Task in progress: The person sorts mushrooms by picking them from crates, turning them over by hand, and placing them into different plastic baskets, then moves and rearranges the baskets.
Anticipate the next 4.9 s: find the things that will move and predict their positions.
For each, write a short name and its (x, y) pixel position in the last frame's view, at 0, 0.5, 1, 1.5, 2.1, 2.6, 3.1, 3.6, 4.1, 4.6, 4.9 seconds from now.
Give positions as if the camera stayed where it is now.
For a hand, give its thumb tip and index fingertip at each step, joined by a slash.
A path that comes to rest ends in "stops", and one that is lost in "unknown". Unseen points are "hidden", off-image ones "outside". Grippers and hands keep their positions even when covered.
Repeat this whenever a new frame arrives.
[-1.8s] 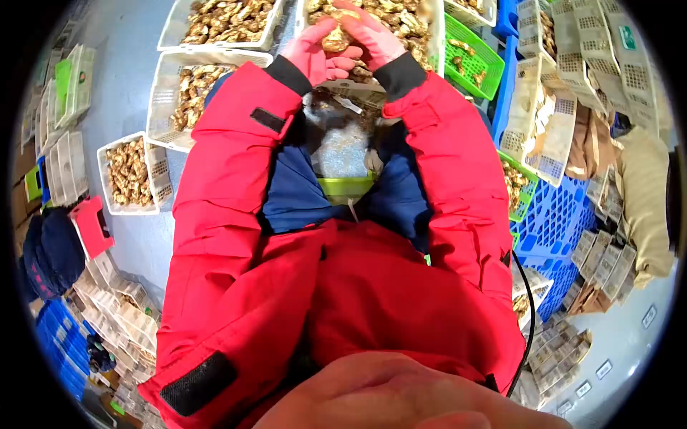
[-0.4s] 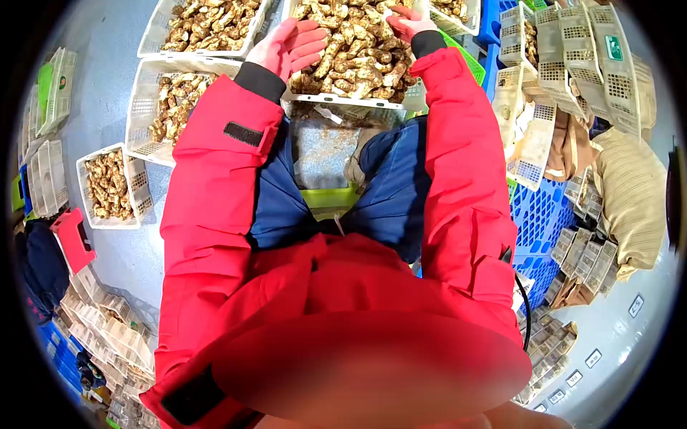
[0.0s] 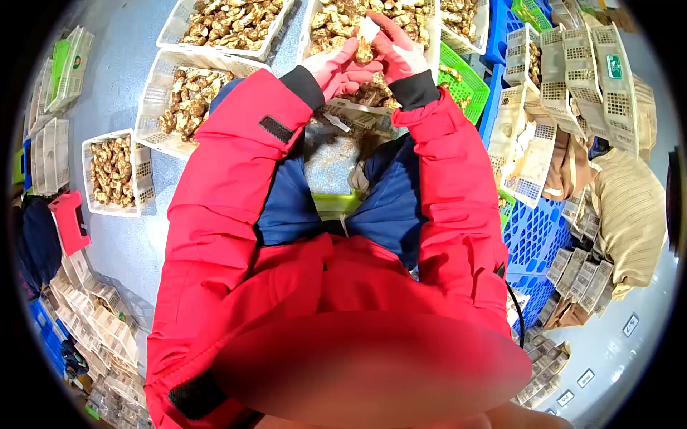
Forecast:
brown-capped mushroom: hidden hidden hidden (378, 44) (370, 39) (358, 38) (354, 41) (357, 39) (356, 43) (362, 47) (350, 51)
left hand: (351, 37)/(370, 53) (353, 46)/(363, 49) (272, 1)/(293, 6) (328, 22)/(340, 28) (346, 25)/(357, 49) (342, 30)/(350, 17) (347, 28)/(349, 27) (350, 45)/(361, 25) (352, 50)/(362, 29) (349, 37)/(354, 33) (346, 35)/(349, 32)
right hand: (379, 41)/(372, 16) (379, 43)/(369, 16) (409, 55)/(412, 49) (388, 49)/(379, 34) (367, 46)/(361, 30) (356, 47)/(360, 33) (356, 49)/(370, 42) (367, 49)/(368, 41) (357, 58)/(367, 39) (360, 59)/(364, 55) (358, 51)/(349, 52)

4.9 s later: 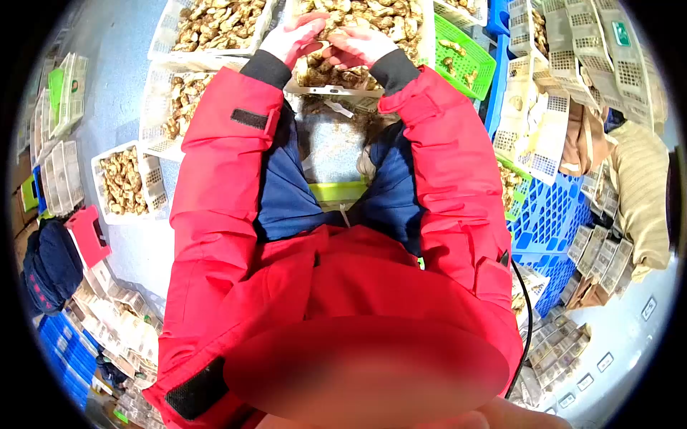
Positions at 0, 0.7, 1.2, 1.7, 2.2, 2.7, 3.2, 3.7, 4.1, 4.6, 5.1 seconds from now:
brown-capped mushroom: (327, 36) (337, 31) (333, 32) (337, 31) (336, 27) (335, 31) (336, 30) (337, 26) hidden hidden hidden
left hand: (320, 21)/(325, 17) (322, 17)/(332, 32) (323, 20)/(331, 31) (321, 20)/(331, 32) (316, 20)/(327, 15) (319, 21)/(327, 25) (319, 23)/(326, 21) (319, 24)/(330, 16) (304, 17)/(320, 17) (313, 19)/(325, 21) (326, 27)/(338, 26)
right hand: (335, 35)/(328, 38) (337, 35)/(340, 25) (335, 39)/(337, 23) (336, 37)/(336, 25) (342, 35)/(340, 15) (336, 39)/(337, 21) (341, 34)/(337, 24) (345, 35)/(338, 19) (463, 16)/(463, 7) (477, 93)/(474, 88) (377, 37)/(371, 36)

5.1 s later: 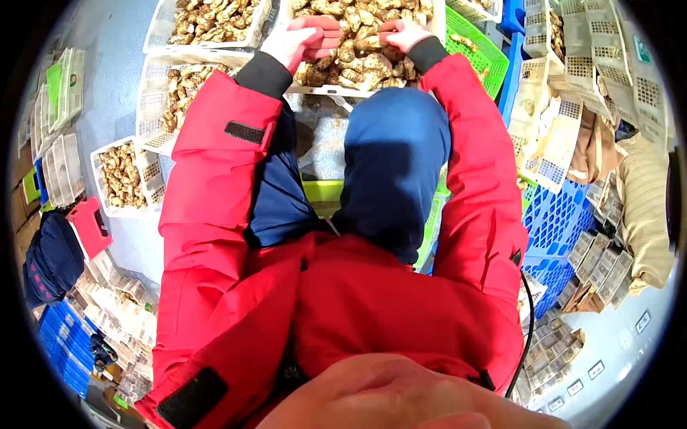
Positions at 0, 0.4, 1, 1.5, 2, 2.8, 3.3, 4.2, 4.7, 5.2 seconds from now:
long pale-stemmed mushroom: (372, 43) (351, 24) (394, 25) (442, 34) (370, 33) (501, 93) (377, 35) hidden hidden hidden
white-stemmed mushroom: hidden hidden hidden hidden hidden hidden hidden hidden (396, 40) (350, 25)
left hand: (320, 25)/(335, 23) (331, 22)/(338, 9) (317, 14)/(333, 18) (323, 22)/(337, 26) (341, 31)/(352, 18) (323, 23)/(335, 19) (345, 29)/(366, 22) (317, 13)/(335, 14) (342, 31)/(354, 34) (348, 33)/(353, 33)
right hand: (382, 33)/(375, 30) (369, 25)/(368, 13) (400, 21)/(374, 16) (479, 28)/(429, 18) (371, 51)/(377, 5) (508, 102)/(512, 88) (396, 48)/(393, 6) (406, 53)/(415, 48) (415, 29)/(408, 24) (413, 17)/(400, 7)

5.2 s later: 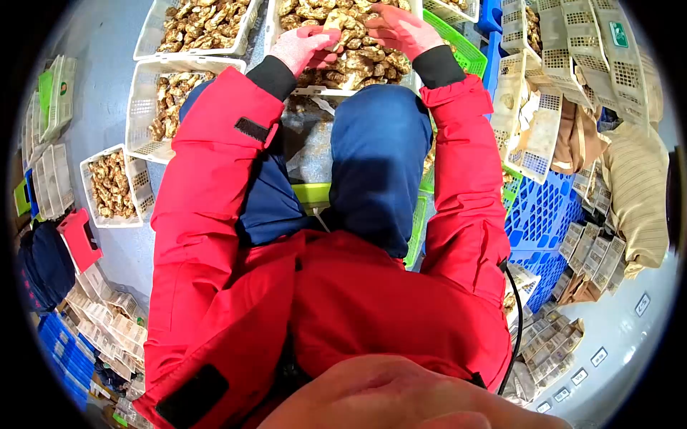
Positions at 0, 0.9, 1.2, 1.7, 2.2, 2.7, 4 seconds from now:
round-capped tan mushroom: hidden hidden hidden (446, 52) (445, 46) (459, 83) hidden
right hand: (391, 15)/(379, 8) (446, 122)/(449, 112) (398, 66)/(399, 51) (464, 61)/(455, 37) (464, 50)/(461, 20) (473, 87)/(470, 63) (374, 74)/(380, 64)

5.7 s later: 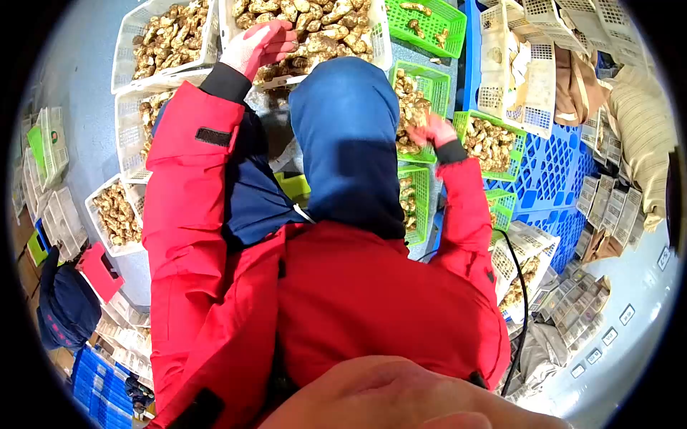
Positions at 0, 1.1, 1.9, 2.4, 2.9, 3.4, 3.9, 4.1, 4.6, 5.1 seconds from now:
slender tan mushroom: hidden hidden hidden hidden (330, 19) (446, 58) hidden hidden hidden hidden
small dark-capped mushroom: hidden hidden hidden hidden hidden hidden hidden hidden (373, 10) (479, 131)
right hand: (417, 128)/(413, 120) (393, 26)/(380, 8) (506, 129)/(502, 113) (336, 22)/(327, 17) (340, 28)/(335, 25) (446, 56)/(449, 53) (392, 27)/(392, 10) (336, 15)/(335, 8) (377, 15)/outside (476, 129)/(483, 121)

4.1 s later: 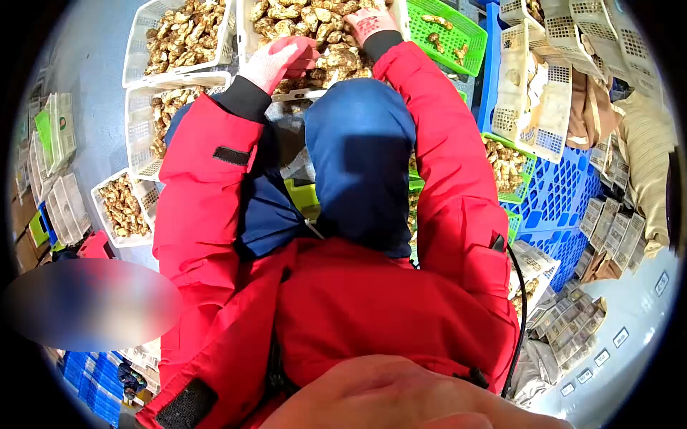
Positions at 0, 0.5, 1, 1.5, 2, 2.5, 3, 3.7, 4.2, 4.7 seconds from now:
small dark-capped mushroom: hidden (399, 31) (492, 157) (487, 128) (479, 133) hidden hidden hidden hidden hidden
left hand: (303, 39)/(315, 43) (299, 45)/(312, 48) (297, 43)/(308, 48) (295, 44)/(307, 49) (292, 50)/(306, 51) (301, 45)/(314, 47) (309, 47)/(316, 48) (305, 46)/(314, 49) (306, 46)/(313, 48) (312, 53)/(319, 51)
right hand: (358, 30)/(358, 22) (403, 38)/(400, 13) (489, 155)/(496, 146) (479, 136)/(496, 119) (482, 139)/(488, 117) (445, 85)/(441, 68) (391, 33)/(386, 20) (487, 124)/(488, 111) (370, 33)/(382, 26) (364, 40)/(380, 30)

